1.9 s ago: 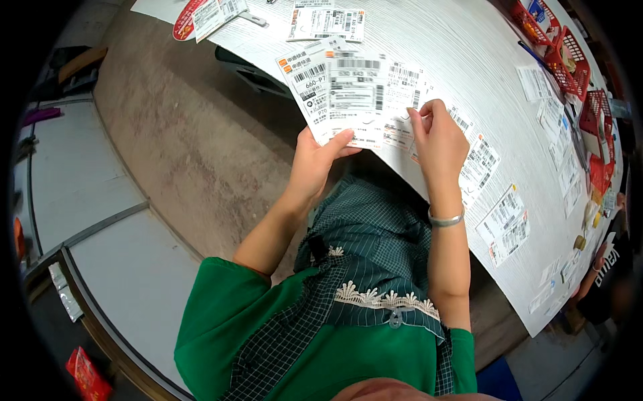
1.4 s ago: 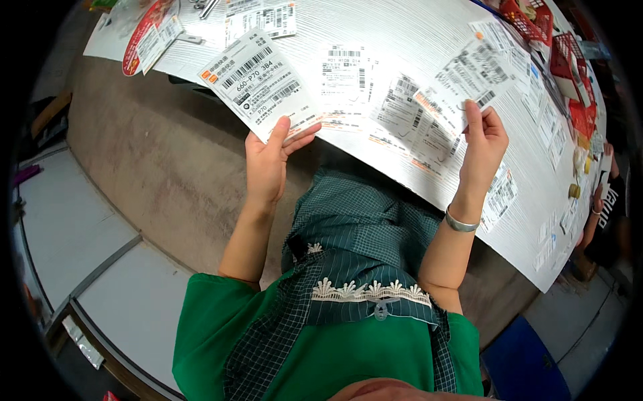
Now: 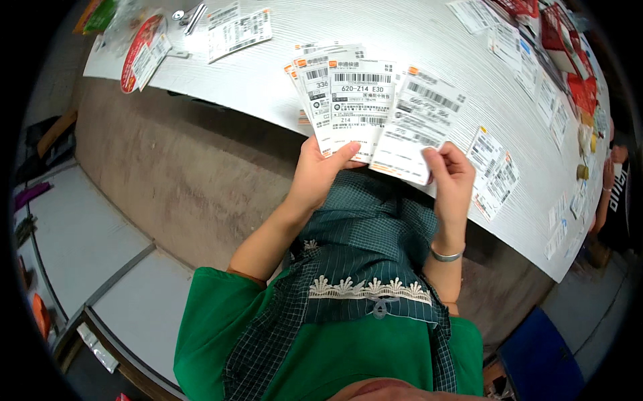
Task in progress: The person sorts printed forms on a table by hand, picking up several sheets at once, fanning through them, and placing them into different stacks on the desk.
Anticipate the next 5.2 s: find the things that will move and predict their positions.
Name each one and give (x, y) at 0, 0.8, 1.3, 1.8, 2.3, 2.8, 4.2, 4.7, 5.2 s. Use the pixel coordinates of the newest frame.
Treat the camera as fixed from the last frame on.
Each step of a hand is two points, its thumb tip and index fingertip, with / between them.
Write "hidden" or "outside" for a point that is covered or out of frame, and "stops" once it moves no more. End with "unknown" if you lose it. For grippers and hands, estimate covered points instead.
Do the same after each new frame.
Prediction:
fanned bunch of shipping labels: (347, 103) (347, 89) (358, 108) (386, 118) (392, 123) (423, 144) (489, 176) stops
shipping label with orange logo: (418, 125) (488, 201) hidden hidden hidden hidden hidden hidden hidden
shipping label 170-P07: hidden hidden hidden hidden hidden hidden (490, 183) (512, 199) hidden
left hand: (354, 142)/(355, 128) (360, 133)/(350, 114) (363, 150)/(357, 133) (386, 158)/(380, 142) (390, 165)/(385, 149) (414, 184)/(413, 168) (480, 203)/(478, 192) (479, 199)/(477, 186) (482, 197)/(478, 185)
right hand: (426, 150)/(427, 160) (486, 217)/(480, 226) (439, 159)/(449, 158) (474, 197)/(496, 183) (441, 178)/(469, 159) (469, 185)/(490, 173) (509, 213)/(510, 220) (505, 210)/(506, 217) (506, 207)/(505, 214)

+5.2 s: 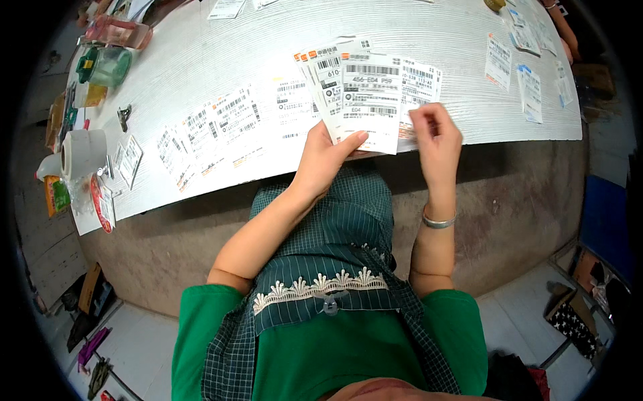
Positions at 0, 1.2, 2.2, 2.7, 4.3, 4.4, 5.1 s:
fanned bunch of shipping labels: (354, 98) (333, 89) (330, 92) (347, 97) (336, 102) (338, 102) (345, 108)
small bunch of shipping labels: hidden (337, 87) (409, 102) (405, 112) (460, 106) stops
shipping label 576-Z49: hidden hidden hidden (349, 97) (388, 127) (393, 123) (415, 120)
shipping label 660A Y01: hidden hidden hidden hidden (336, 105) (340, 105) (370, 118)
left hand: (360, 128)/(360, 119) (351, 126)/(358, 117) (344, 129)/(353, 121) (364, 138)/(368, 128) (360, 146)/(364, 133) (359, 145)/(365, 133) (363, 153)/(361, 136)
right hand: (408, 113)/(419, 121) (400, 118)/(413, 129) (421, 127)/(418, 138) (419, 134)/(415, 138) (409, 147)/(407, 150) (414, 146)/(412, 148) (427, 144)/(420, 147)

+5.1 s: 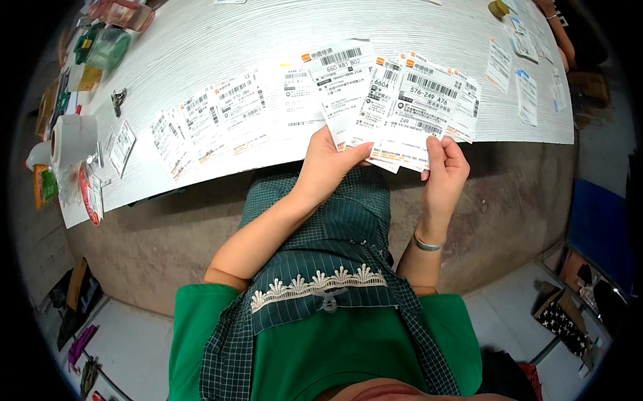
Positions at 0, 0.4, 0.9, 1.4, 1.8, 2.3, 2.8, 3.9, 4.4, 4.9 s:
fanned bunch of shipping labels: (354, 98) (351, 98) (346, 98) (343, 98) (343, 100) (393, 144) (370, 137) (302, 124) (288, 126) (271, 102)
shipping label 576-Z49: (422, 114) (425, 113) (420, 111) (407, 109) (414, 108) (436, 157) (408, 147) (350, 130) (358, 133) (497, 123)
shipping label 660A Y01: (378, 110) (375, 109) (371, 106) (363, 105) (368, 104) hidden hidden hidden hidden hidden
left hand: (371, 144)/(368, 127) (370, 140)/(368, 125) (365, 140)/(362, 125) (366, 140)/(364, 123) (360, 137)/(360, 123) (382, 181)/(388, 166) (364, 171)/(380, 169) (319, 164)/(329, 156) (312, 164)/(320, 156) (272, 142)/(279, 132)
right hand: (432, 138)/(426, 141) (434, 137)/(429, 140) (428, 137)/(423, 138) (419, 136)/(414, 134) (424, 134)/(418, 137) (432, 176)/(428, 171) (420, 169)/(417, 166) (368, 158)/(369, 156) (372, 160)/(374, 162) (504, 139)/(503, 147)

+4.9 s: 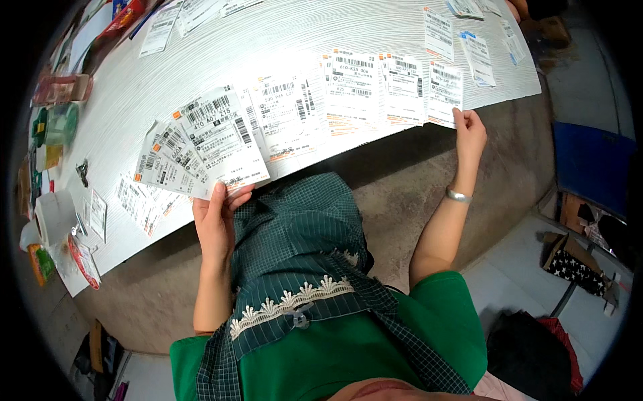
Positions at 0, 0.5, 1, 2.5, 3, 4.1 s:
fanned bunch of shipping labels: (206, 145) (189, 152) (199, 154) (193, 153) (193, 152) (172, 160)
shipping label 470 A07: (225, 138) (206, 145) (217, 148) (211, 146) (209, 143) (187, 148)
left hand: (216, 184)/(223, 170) (205, 185)/(209, 173) (213, 190)/(219, 176) (208, 188)/(214, 174) (206, 187)/(212, 173) (190, 191)/(195, 178)
right hand: (456, 109)/(458, 118) (380, 132)/(383, 133) (291, 181)/(294, 153) (361, 157)/(366, 134) (370, 133)/(366, 116) (308, 167)/(306, 145)

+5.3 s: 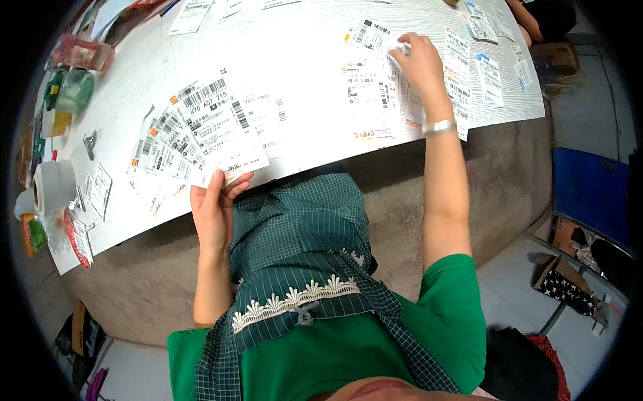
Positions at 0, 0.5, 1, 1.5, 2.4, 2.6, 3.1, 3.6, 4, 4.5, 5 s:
fanned bunch of shipping labels: (203, 135) (203, 135) (223, 133) (243, 142) (217, 157) (190, 166) (170, 186) (223, 180) (223, 185) (205, 185) (214, 179)
shipping label with yellow logo: (375, 39) (393, 33) (366, 101) stops
shipping label 470 A07: (221, 126) (220, 129) (240, 130) (265, 137) (342, 98) (326, 104) (309, 111) (309, 111) (309, 111) (325, 117) (266, 118)
shipping label 660A Y01: hidden hidden hidden hidden hidden hidden hidden (241, 176) (241, 178) (225, 176) (236, 168)
left hand: (213, 170)/(218, 156) (213, 172)/(222, 160) (227, 171)/(236, 159) (250, 179)/(261, 166) (232, 190)/(244, 176) (207, 193)/(216, 178) (189, 209)/(195, 196) (236, 211)/(243, 197) (234, 213)/(240, 200) (217, 209)/(223, 196) (227, 204)/(233, 190)
right hand: (392, 53)/(402, 43) (401, 38)/(409, 38) (382, 108)/(399, 118) (315, 159)/(309, 155) (360, 120)/(367, 134) (347, 114)/(358, 121) (305, 159)/(317, 160) (262, 197)/(273, 200) (263, 203)/(272, 205) (344, 154)/(327, 138) (285, 170)/(275, 156)

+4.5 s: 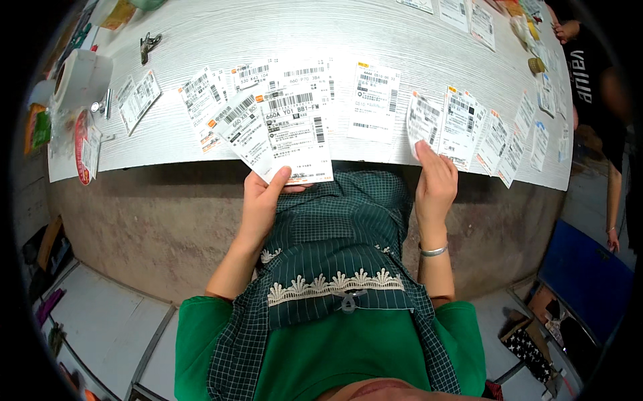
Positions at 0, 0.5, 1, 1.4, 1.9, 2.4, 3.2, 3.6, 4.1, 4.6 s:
fanned bunch of shipping labels: (279, 137) (293, 136) (300, 133) (294, 132) (295, 130) (341, 152) (313, 209) (236, 171) (248, 169) (286, 201)
shipping label 470 A07: (424, 124) (376, 101) stops
shipping label 660A Y01: (298, 137) (314, 135) (327, 137) (339, 136) (347, 135) (422, 120) (250, 121) (200, 116) stops
left hand: (286, 168)/(293, 157) (301, 166)/(307, 154) (311, 168)/(318, 156) (315, 169)/(326, 159) (315, 168)/(326, 159) (333, 184)/(340, 182) (305, 224)/(314, 221) (245, 196)/(261, 203) (262, 200)/(273, 211) (283, 215)/(285, 206)
right hand: (424, 163)/(418, 143) (374, 156)/(371, 139) (352, 169)/(358, 171) (358, 167)/(369, 176) (363, 168)/(373, 176) (429, 148)/(422, 158) (283, 140)/(299, 149) (235, 127)/(256, 128) (282, 189)/(292, 193) (296, 208)/(309, 202)

